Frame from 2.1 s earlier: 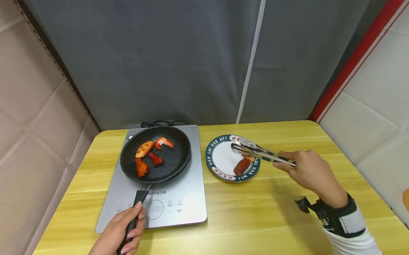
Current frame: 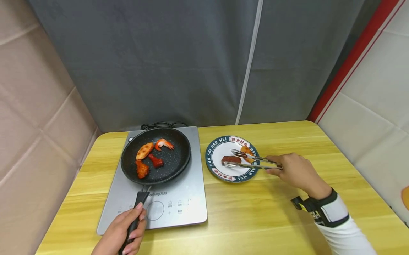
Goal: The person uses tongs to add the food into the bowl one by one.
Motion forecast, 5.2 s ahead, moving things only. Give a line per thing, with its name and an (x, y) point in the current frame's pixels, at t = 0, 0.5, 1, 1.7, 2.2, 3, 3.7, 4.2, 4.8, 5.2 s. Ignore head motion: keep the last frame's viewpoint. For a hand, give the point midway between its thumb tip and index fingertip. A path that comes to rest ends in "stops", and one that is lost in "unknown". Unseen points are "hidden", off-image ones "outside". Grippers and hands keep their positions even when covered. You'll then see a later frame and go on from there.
metal tongs: (253, 162) (254, 162) (254, 162) (227, 147) (197, 148) (185, 154) (186, 152) (223, 147) (260, 159) (260, 166)
dark brown meat slice: (231, 161) (230, 161) (229, 159) (199, 143) (172, 146) (168, 153) stops
right hand: (267, 166) (269, 167) (269, 167) (242, 154) (209, 154) (198, 161) (200, 159) (234, 155) (271, 170) (270, 176)

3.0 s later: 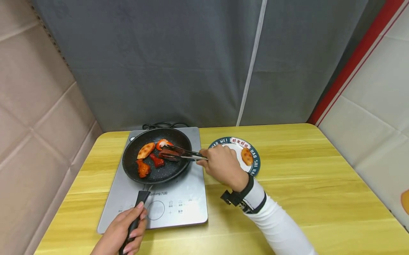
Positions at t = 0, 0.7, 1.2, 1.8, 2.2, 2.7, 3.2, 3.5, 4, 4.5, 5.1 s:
metal tongs: (187, 154) (187, 152) (224, 147) (261, 161) (261, 167) (260, 165) (261, 163) (257, 157) (237, 148) (212, 153) (189, 160)
orange chicken wing piece: (247, 157) (247, 157) (247, 157) (247, 157) (247, 157) (246, 154) (245, 151) (238, 145) (216, 138) (185, 149) (165, 169)
right hand: (199, 161) (201, 159) (236, 155) (272, 171) (271, 178) (272, 175) (274, 173) (269, 167) (252, 156) (226, 159) (203, 159)

